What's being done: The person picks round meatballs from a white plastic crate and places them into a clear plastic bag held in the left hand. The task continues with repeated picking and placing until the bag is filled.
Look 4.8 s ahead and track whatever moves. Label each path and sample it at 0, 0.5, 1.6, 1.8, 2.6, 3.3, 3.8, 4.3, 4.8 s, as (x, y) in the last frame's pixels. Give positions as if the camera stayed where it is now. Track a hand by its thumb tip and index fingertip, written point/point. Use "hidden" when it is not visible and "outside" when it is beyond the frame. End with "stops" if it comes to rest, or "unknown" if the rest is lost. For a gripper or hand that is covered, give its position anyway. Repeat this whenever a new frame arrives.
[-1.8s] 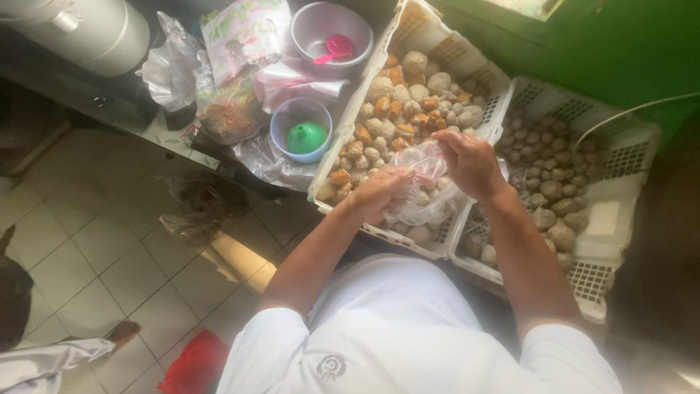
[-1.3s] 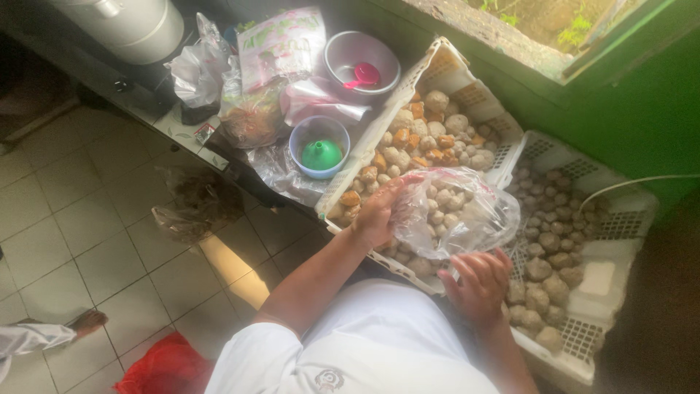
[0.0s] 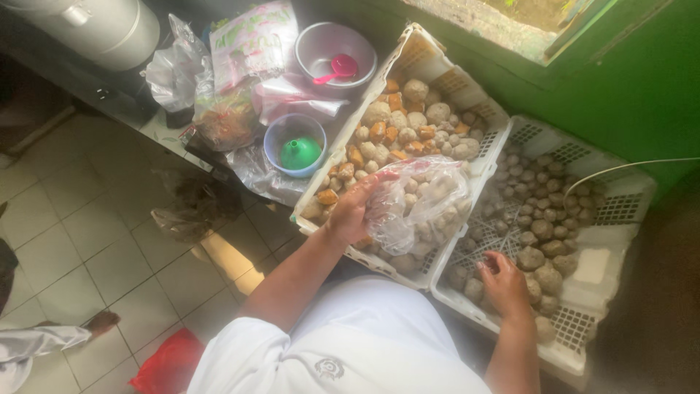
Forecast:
clear plastic bag: (416, 202) (419, 203) (410, 195) (406, 191) (423, 209) (408, 196) (402, 207) (421, 201) (409, 198)
left hand: (373, 178)/(395, 179) (377, 181)/(397, 181) (364, 166)/(383, 166) (363, 166)/(383, 167) (367, 171)/(393, 171) (375, 208)/(380, 169) (380, 223)/(382, 182) (370, 194)/(370, 186) (372, 168)/(381, 163)
right hand: (478, 265)/(485, 254) (477, 267)/(483, 256) (460, 275)/(466, 264) (466, 265)/(469, 255) (491, 226)/(492, 211) (480, 262)/(486, 257) (429, 237)/(458, 220) (479, 204)/(475, 193) (454, 186)/(458, 171)

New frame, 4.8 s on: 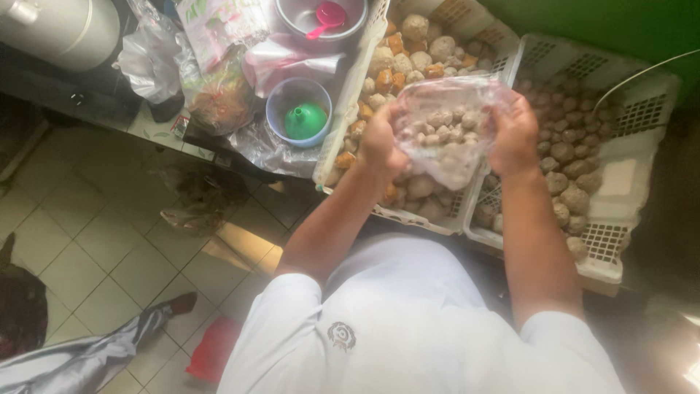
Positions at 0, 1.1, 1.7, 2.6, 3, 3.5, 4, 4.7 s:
clear plastic bag: (448, 129) (446, 106) (459, 111) (437, 113) (436, 109) (441, 108) (454, 105) (452, 107)
left hand: (403, 106)/(412, 97) (396, 109)/(399, 114) (400, 102)/(405, 105) (375, 109)/(386, 109) (372, 111)/(381, 111) (380, 97)/(388, 100) (391, 92)/(400, 98) (388, 91)/(396, 99)
right hand: (495, 102)/(496, 84) (460, 169)/(469, 164) (507, 194)/(507, 183) (504, 185)/(501, 183) (533, 158)/(535, 149) (555, 136)/(583, 109) (525, 100)/(547, 77) (514, 74)/(526, 55)

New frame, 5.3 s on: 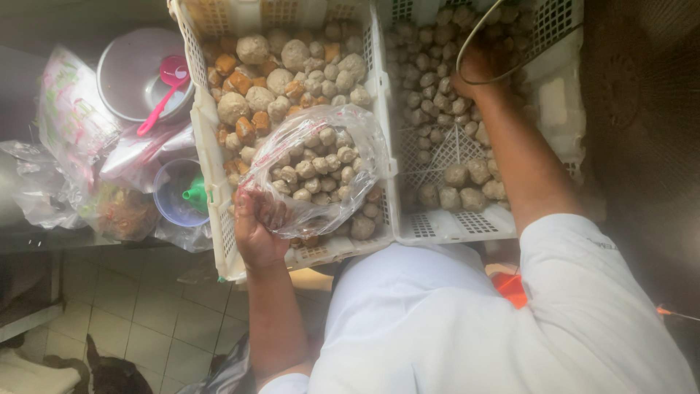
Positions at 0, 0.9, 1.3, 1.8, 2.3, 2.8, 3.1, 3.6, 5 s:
clear plastic bag: (317, 170) (304, 181) (305, 182) (311, 176) (311, 169) (311, 175) (317, 171) (316, 171) (294, 194)
large round meatball: (482, 134) (481, 151) (479, 130) stops
large round meatball: hidden hidden hidden hidden (460, 102) (474, 177) (468, 181) stops
left hand: (241, 197)/(254, 196) (241, 212)/(254, 206) (241, 210)/(253, 205) (239, 204)/(254, 195) (238, 205)/(253, 198) (247, 202)/(261, 197) (247, 194)/(261, 193) (243, 195)/(255, 193) (229, 217)/(241, 213)
right hand: (456, 54)/(467, 41) (464, 181)/(465, 146) (476, 145)/(490, 136) (416, 55)/(425, 41) (454, 118)/(457, 94) (484, 204)/(485, 187) (473, 77)/(477, 50) (464, 53)/(473, 29) (399, 169)/(398, 162)

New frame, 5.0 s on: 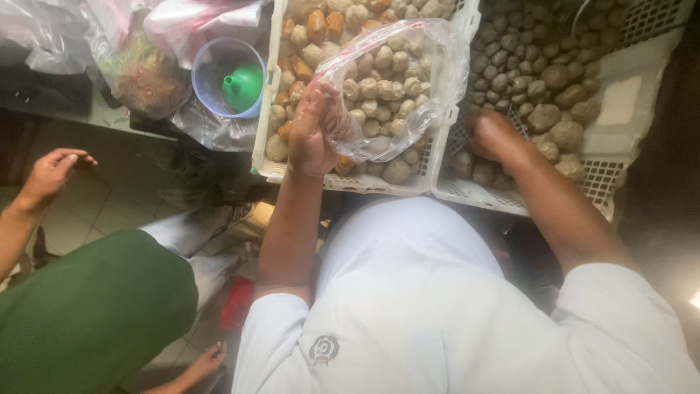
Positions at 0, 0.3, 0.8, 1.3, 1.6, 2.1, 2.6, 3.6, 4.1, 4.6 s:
left hand: (314, 92)/(329, 92) (324, 88)/(340, 88) (321, 88)/(336, 86) (320, 89)/(336, 89) (315, 82)/(332, 82) (320, 83)/(336, 74) (322, 90)/(339, 84) stops
right hand: (467, 128)/(467, 122) (448, 112)/(450, 84) (477, 123)/(473, 110) (449, 115)/(446, 79) (475, 110)/(474, 101) (459, 131)/(458, 118) (447, 109)/(442, 77) (478, 84)/(477, 61) (493, 109)/(490, 107) (485, 52)/(489, 34)

